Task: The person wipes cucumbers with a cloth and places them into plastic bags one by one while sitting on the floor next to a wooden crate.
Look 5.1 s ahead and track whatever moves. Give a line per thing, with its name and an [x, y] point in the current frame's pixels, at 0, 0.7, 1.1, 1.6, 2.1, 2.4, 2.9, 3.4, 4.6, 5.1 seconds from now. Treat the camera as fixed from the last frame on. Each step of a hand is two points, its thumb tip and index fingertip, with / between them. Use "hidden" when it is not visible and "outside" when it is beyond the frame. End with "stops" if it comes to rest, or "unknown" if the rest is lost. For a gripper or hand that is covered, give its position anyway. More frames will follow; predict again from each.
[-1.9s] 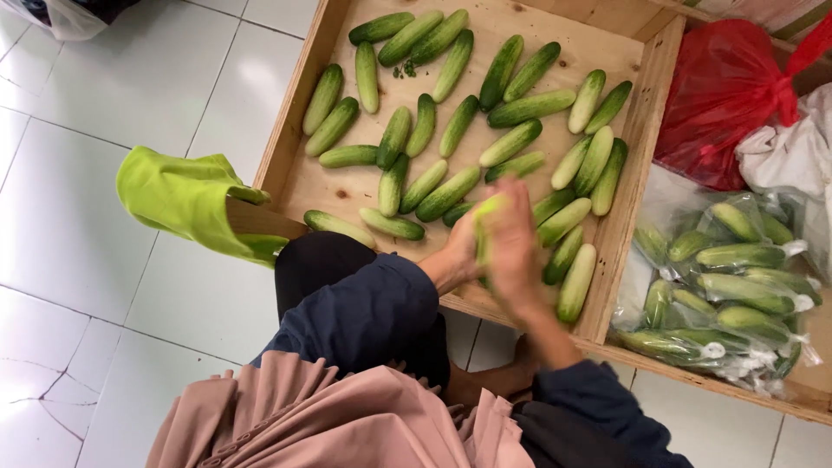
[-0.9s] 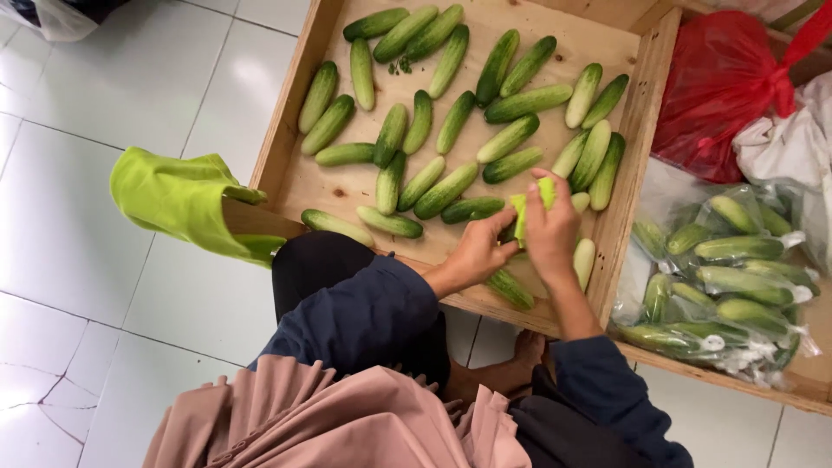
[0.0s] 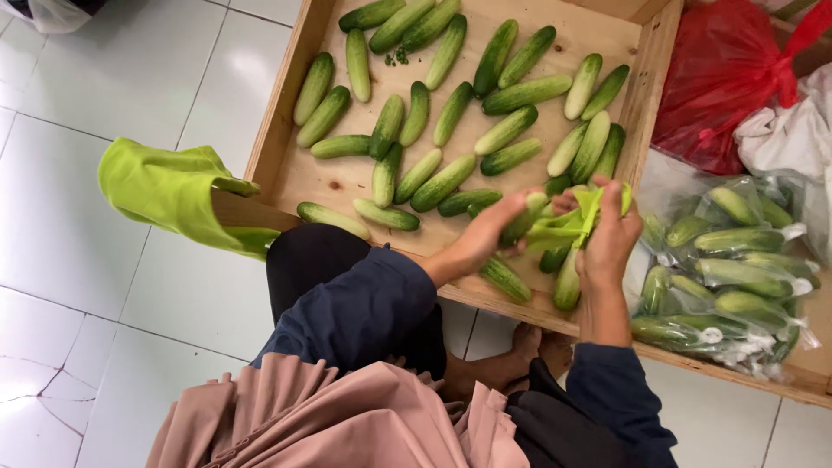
small lime-green wiping cloth: [576, 218] [489, 208] [563, 198] [512, 208] [491, 217] [538, 212] [522, 188] [566, 212] [493, 216] [501, 222]
small green cucumber: [523, 218] [516, 223] [513, 225] [505, 240] [481, 205] [511, 225] [508, 231] [508, 212] [489, 206] [487, 210]
left hand: [522, 195]/[534, 192] [506, 203]/[521, 210] [515, 202]/[536, 206] [505, 194]/[521, 196] [469, 178]/[483, 178] [507, 208]/[526, 192] [512, 200]/[529, 209] [503, 190]/[525, 181] [485, 187]/[506, 194] [488, 187]/[504, 192]
right hand: [619, 187]/[597, 179] [478, 204]/[490, 170] [582, 175]/[581, 158] [517, 182]/[522, 161] [479, 222]/[486, 190] [547, 183]/[533, 189] [527, 183]/[520, 160] [592, 193]/[592, 168] [473, 233]/[486, 204] [494, 214]/[496, 207]

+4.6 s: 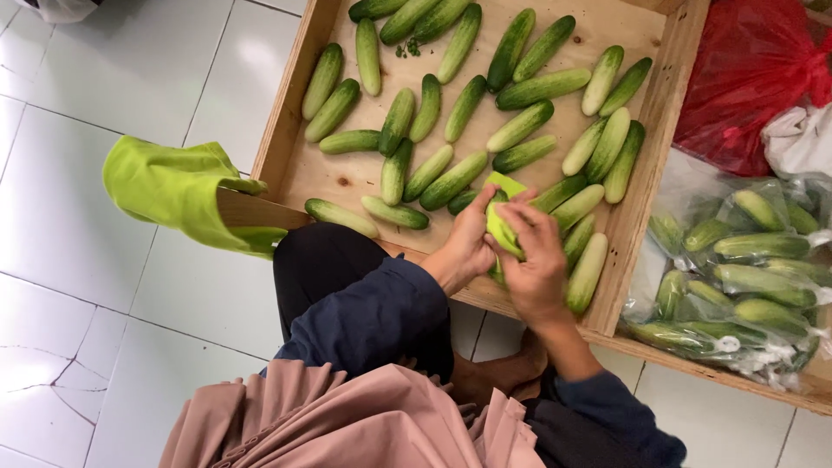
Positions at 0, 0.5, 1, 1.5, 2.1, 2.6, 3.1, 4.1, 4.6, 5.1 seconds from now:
small lime-green wiping cloth: [504, 217] [511, 223] [575, 212] [523, 214] [535, 234] [532, 243] [541, 263] [574, 270] stops
small green cucumber: [499, 205] [498, 209] [510, 218] hidden hidden hidden [545, 273] [686, 325] [688, 325] [736, 314]
clear plastic bag: hidden hidden hidden hidden hidden hidden hidden [655, 269] [655, 269] [681, 284]
left hand: [496, 186]/[518, 193] [499, 186]/[515, 191] [494, 176]/[520, 178] [519, 194]/[541, 196] [528, 248]/[543, 228] [519, 263]/[530, 241] [524, 284]/[536, 261] [655, 305]/[654, 285] [648, 300]/[646, 290] [665, 312]/[657, 302]
right hand: [483, 236]/[498, 206] [506, 217]/[507, 209] [598, 187]/[585, 184] [524, 191]/[522, 168] [537, 218]/[540, 194] [532, 223]/[537, 210] [564, 259]/[563, 244] [692, 334]/[698, 323] [699, 333]/[700, 324] [739, 327]/[740, 308]

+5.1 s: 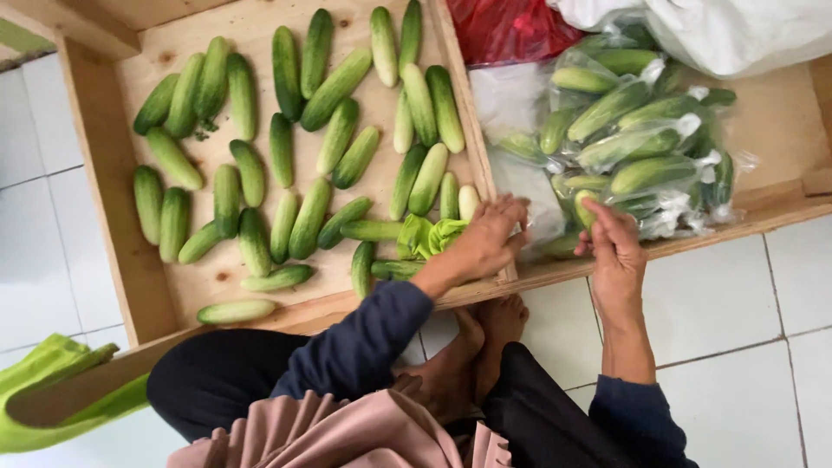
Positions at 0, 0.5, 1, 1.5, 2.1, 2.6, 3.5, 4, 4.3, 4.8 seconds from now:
small green cucumber: [589, 209] [428, 229] [383, 238] [369, 235] [365, 238] [361, 244] [360, 265] [359, 258] [359, 255] [351, 273]
clear plastic bag: [530, 208] [381, 235] [287, 208] [305, 232] [323, 236] [321, 222] [337, 238] [327, 248] [326, 253] [348, 272]
left hand: [532, 242]/[523, 235] [354, 240]/[361, 239] [219, 231]/[267, 187] [302, 210]/[310, 221] [336, 224]/[337, 239] [314, 211]/[323, 219] [347, 234]/[358, 245] [364, 252]/[372, 265] [350, 248]/[381, 279] [380, 288]/[382, 259]
right hand: [598, 221]/[589, 201] [457, 260]/[432, 235] [372, 234]/[372, 235] [367, 236]/[369, 244] [361, 245]/[371, 253] [371, 265]/[354, 247] [353, 274]/[352, 234] [342, 290]/[371, 247] [358, 266]/[363, 243] [323, 246]/[322, 234]

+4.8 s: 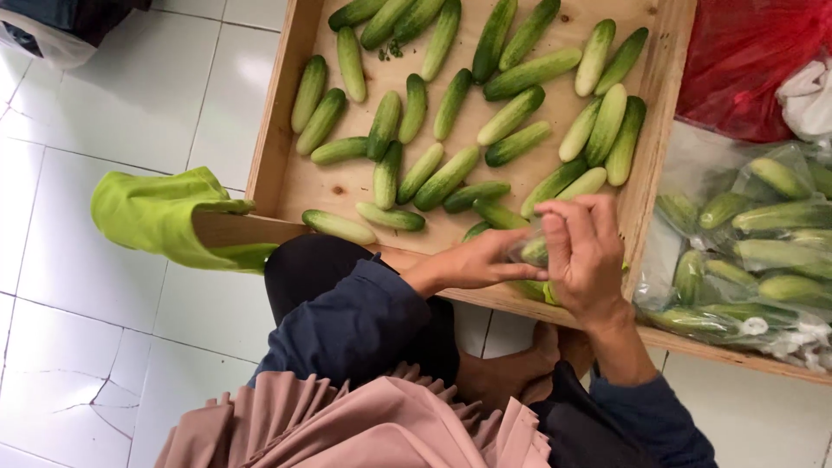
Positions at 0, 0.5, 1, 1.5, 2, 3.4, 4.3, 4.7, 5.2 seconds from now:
small green cucumber: [533, 252] [530, 261] [542, 256] [516, 274] [518, 289] [537, 241] [511, 258] [491, 243] [488, 288]
clear plastic bag: [530, 250] [532, 272] [542, 255] [537, 257] [542, 237] [586, 172] [512, 192] [479, 178] [532, 254]
left hand: [541, 278]/[547, 253] [538, 278]/[515, 270] [556, 283]/[570, 250] [548, 261]/[564, 253] [553, 292]/[566, 294] [541, 267]/[551, 211] [539, 233]/[549, 214] [487, 173]/[502, 192] [544, 282]/[524, 294]
right hand: [550, 217]/[543, 206] [523, 223]/[527, 219] [520, 184]/[529, 168] [532, 221]/[534, 218] [550, 179]/[548, 184] [544, 247]/[553, 223] [507, 273]/[515, 250] [509, 273]/[502, 270] [537, 242]/[528, 238]

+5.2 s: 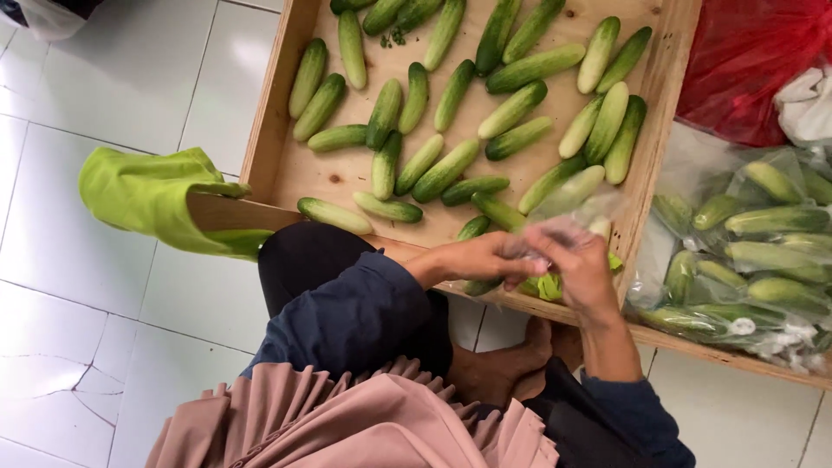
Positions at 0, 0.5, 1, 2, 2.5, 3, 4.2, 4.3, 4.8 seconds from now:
small green cucumber: [487, 276] [482, 278] [486, 278] [461, 266] hidden hidden hidden hidden hidden
clear plastic bag: [533, 242] [539, 238] [548, 249] [538, 239] [510, 256] [528, 246] [528, 241] [533, 243] [518, 242]
left hand: [546, 270]/[524, 283] [541, 259]/[528, 278] [546, 246]/[529, 283] [527, 252]/[506, 266] [521, 265]/[506, 263] [540, 252]/[556, 211] [525, 242]/[512, 231] [532, 243]/[521, 231] [525, 232]/[518, 231]
right hand: [538, 231]/[530, 226] [593, 199]/[581, 194] [624, 204]/[622, 204] [616, 214]/[630, 228] [539, 261]/[525, 256] [537, 216]/[533, 241] [529, 242]/[526, 236] [538, 243]/[530, 236] [533, 241]/[535, 230]

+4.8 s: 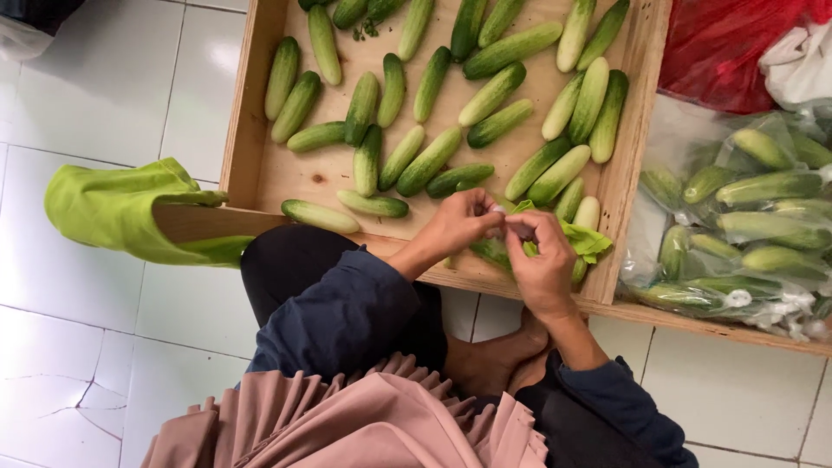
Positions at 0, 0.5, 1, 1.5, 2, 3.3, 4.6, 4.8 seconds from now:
small green cucumber: hidden hidden hidden [730, 300] outside [781, 225] [782, 197] [782, 197]
clear plastic bag: [495, 229] [497, 233] [578, 244] [744, 299] outside [793, 220] [790, 195] [790, 195]
left hand: [503, 218]/[497, 218] [503, 222]/[505, 220] [567, 242]/[580, 223] [745, 303]/[777, 285] [790, 237]/[801, 211] [720, 205]/[743, 182] [652, 212]/[661, 196] [569, 214]/[577, 201]
right hand: [510, 227]/[510, 215] [508, 229]/[536, 186] [582, 232]/[590, 224] [762, 290]/[769, 276] outside outside [687, 192]/[709, 166] [617, 199]/[627, 178]

